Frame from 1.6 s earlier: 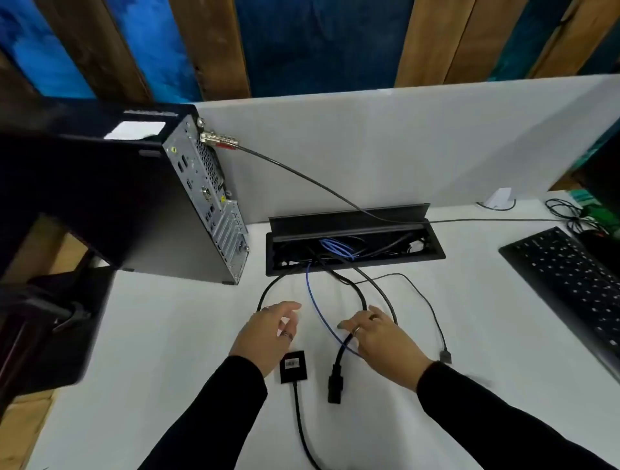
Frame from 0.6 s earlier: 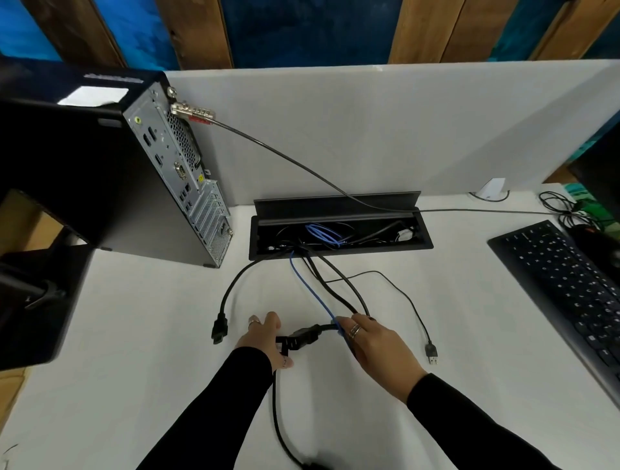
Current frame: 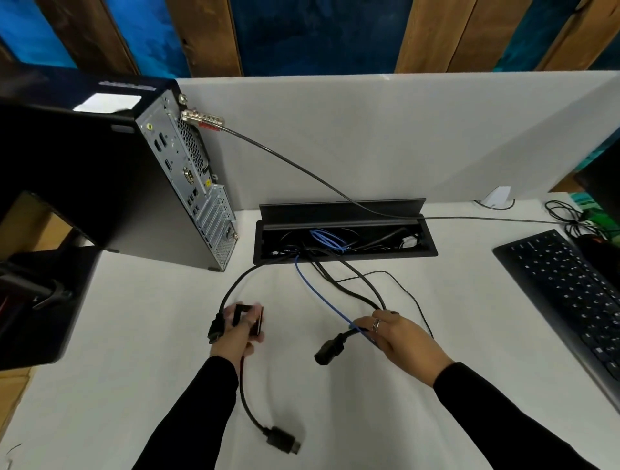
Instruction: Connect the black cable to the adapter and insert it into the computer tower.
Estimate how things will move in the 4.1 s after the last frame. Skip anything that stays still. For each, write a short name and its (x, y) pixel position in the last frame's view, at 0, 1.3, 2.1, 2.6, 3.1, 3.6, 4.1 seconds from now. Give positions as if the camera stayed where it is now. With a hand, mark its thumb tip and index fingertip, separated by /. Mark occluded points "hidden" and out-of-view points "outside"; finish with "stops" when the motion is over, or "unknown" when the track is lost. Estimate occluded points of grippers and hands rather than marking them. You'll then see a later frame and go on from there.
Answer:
black video adapter with short lead: (248, 320) (265, 297) (265, 293) (259, 288) (252, 268) (245, 266) (232, 273)
black HDMI cable: (232, 287) (276, 261) (280, 266) (290, 239) (295, 252) (306, 249) (288, 257)
blue network cable: (334, 309) (422, 299) stops
left hand: (256, 306)/(250, 308) (252, 265)/(277, 279) (263, 263)/(273, 272) (264, 267)/(269, 270) (280, 282)/(281, 254) (270, 279)/(268, 252) (254, 288)/(246, 267)
right hand: (370, 330)/(350, 318) (298, 263)/(296, 263) (309, 277)/(304, 271) (302, 263)/(295, 260) (311, 270)/(297, 262) (305, 269)/(293, 264) (292, 282)/(290, 279)

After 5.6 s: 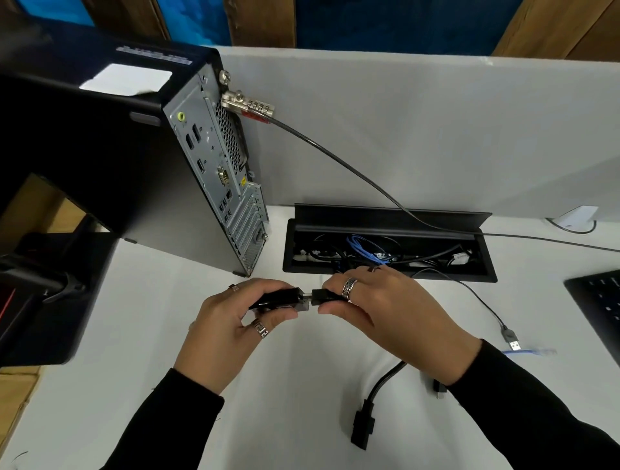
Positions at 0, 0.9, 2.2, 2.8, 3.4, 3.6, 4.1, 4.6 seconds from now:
black video adapter with short lead: (279, 299) (279, 301) (364, 321) (350, 340) (326, 361) (298, 345) (350, 353) (365, 320)
black HDMI cable: (327, 296) (318, 304) (377, 298) (384, 307) (375, 314) stops
left hand: (297, 311)/(298, 283) (298, 314)/(298, 292) (233, 279)/(240, 247) (289, 277)/(294, 264) (285, 276)/(289, 262) (286, 269)/(282, 250) (267, 231)/(264, 250) (204, 156)/(216, 172)
right hand: (319, 299)/(321, 295) (314, 305)/(322, 304) (380, 337)/(380, 345) (370, 349)/(365, 345) (333, 366)/(322, 323) (290, 351)/(283, 298) (290, 265)/(281, 273) (302, 203)/(286, 202)

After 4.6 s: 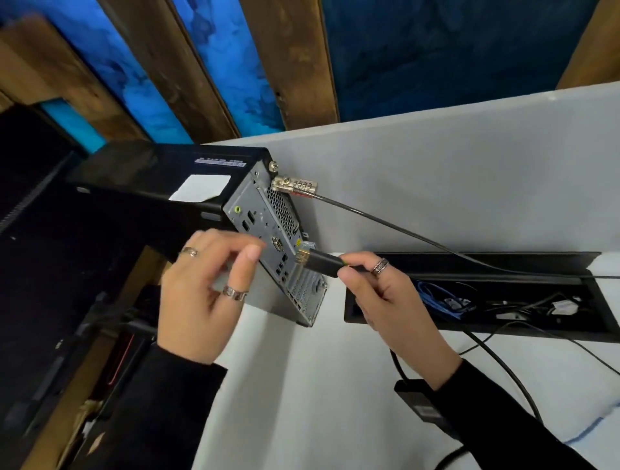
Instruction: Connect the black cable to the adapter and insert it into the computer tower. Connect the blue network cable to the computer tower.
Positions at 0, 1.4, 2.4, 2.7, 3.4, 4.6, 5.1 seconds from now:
black video adapter with short lead: (417, 399) (388, 364) (269, 240) (393, 358) (397, 371) stops
thick black power cable: (451, 457) (451, 457) (451, 457) (451, 457) (451, 457) (498, 458) (503, 463)
left hand: (251, 241)/(264, 248) (252, 173)/(257, 134) (246, 172)/(257, 133) (241, 170)/(251, 137) (300, 357)/(314, 328) outside outside
right hand: (343, 270)/(329, 268) (286, 248)/(288, 235) (274, 255)/(282, 248) (279, 247)/(276, 232) (495, 340)/(475, 358) (511, 429)/(501, 400) (490, 429)/(499, 389)

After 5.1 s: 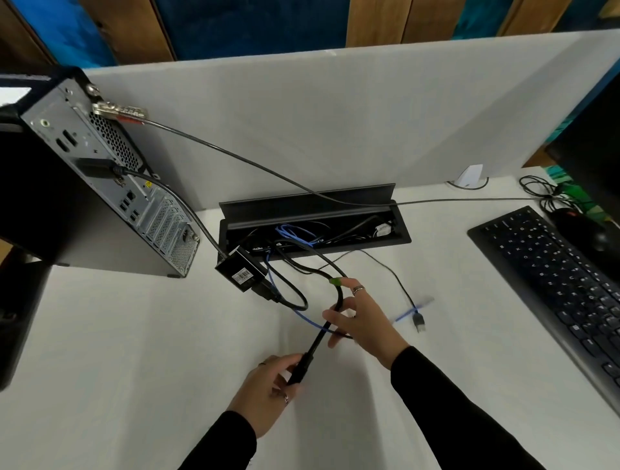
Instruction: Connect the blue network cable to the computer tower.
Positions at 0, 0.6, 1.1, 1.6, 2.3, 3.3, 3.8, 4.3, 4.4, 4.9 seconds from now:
thick black power cable: (327, 323) (349, 315) (360, 276) (360, 262) (356, 273) (328, 273) (335, 250) (352, 263) (354, 255) (343, 241)
blue network cable: (315, 324) (315, 324) (315, 330) (309, 337) (333, 283) stops
second black HDMI cable: (336, 268) (343, 263) (335, 238) (335, 222) (334, 226) (364, 264) (331, 263) (359, 291) (342, 310) (333, 307)
left hand: (298, 381)/(311, 353) (297, 308)/(311, 301) (285, 320)/(294, 320) (277, 325)/(289, 323) (285, 219)/(291, 210) (330, 225)/(338, 235) (331, 242)/(340, 233) (324, 257)/(334, 251) (321, 271)/(327, 267) (324, 265)/(329, 252)
right hand: (324, 308)/(330, 281) (353, 295)/(345, 294) (368, 253)/(357, 254) (365, 234)/(353, 235) (359, 252)/(350, 254) (330, 271)/(326, 262) (346, 261)/(337, 260) (352, 231)/(347, 244) (359, 223)/(354, 235) (360, 220)/(364, 219)

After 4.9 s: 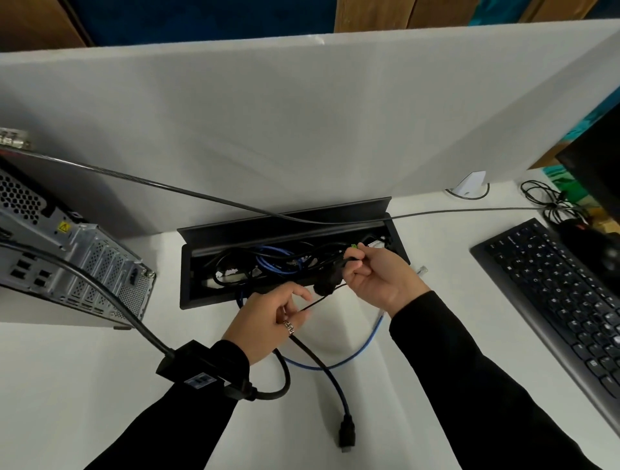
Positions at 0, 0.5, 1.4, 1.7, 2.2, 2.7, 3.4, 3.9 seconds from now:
thick black power cable: (334, 274) (341, 284) (292, 281) (270, 285) (221, 280) (185, 259) (167, 265) (156, 276)
second black HDMI cable: (327, 372) (358, 301) stops
left hand: (313, 312)/(320, 301) (342, 295)/(341, 268) (267, 286)/(266, 266) (259, 292)/(257, 268) (119, 323)/(122, 305) outside outside outside
right hand: (354, 248)/(359, 249) (351, 270)/(358, 267) (304, 282)/(317, 260) (279, 292)/(272, 278) (225, 286)/(231, 277) (206, 288)/(201, 269) (208, 312)/(194, 287) (183, 282)/(160, 274)

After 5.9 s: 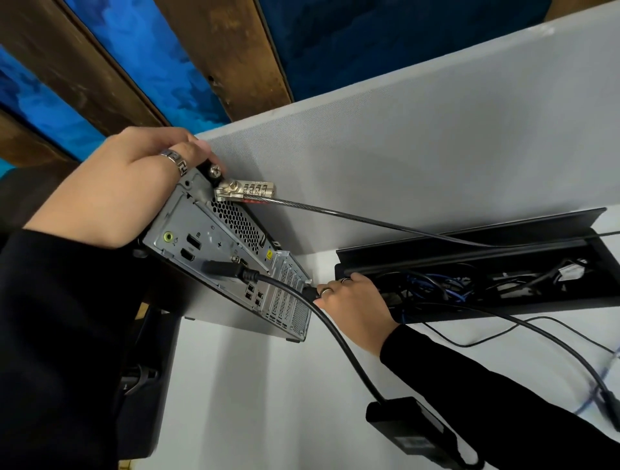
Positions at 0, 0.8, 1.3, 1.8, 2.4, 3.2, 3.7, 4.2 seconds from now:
thick black power cable: (312, 293) (364, 287) stops
blue network cable: (593, 394) (593, 394) (593, 394) (593, 394) (593, 394) (544, 412) outside outside
second black HDMI cable: (547, 336) (502, 303) (522, 318) (509, 346) (502, 376) (464, 341) (478, 378) (484, 362)
left hand: (199, 156)/(220, 160) (186, 250)/(178, 187) (282, 368)/(264, 285) outside outside outside outside outside
right hand: (332, 321)/(334, 315) (542, 307)/(515, 302) (572, 363)/(558, 344) (581, 423)/(574, 390) (614, 433)/(601, 421) outside outside outside

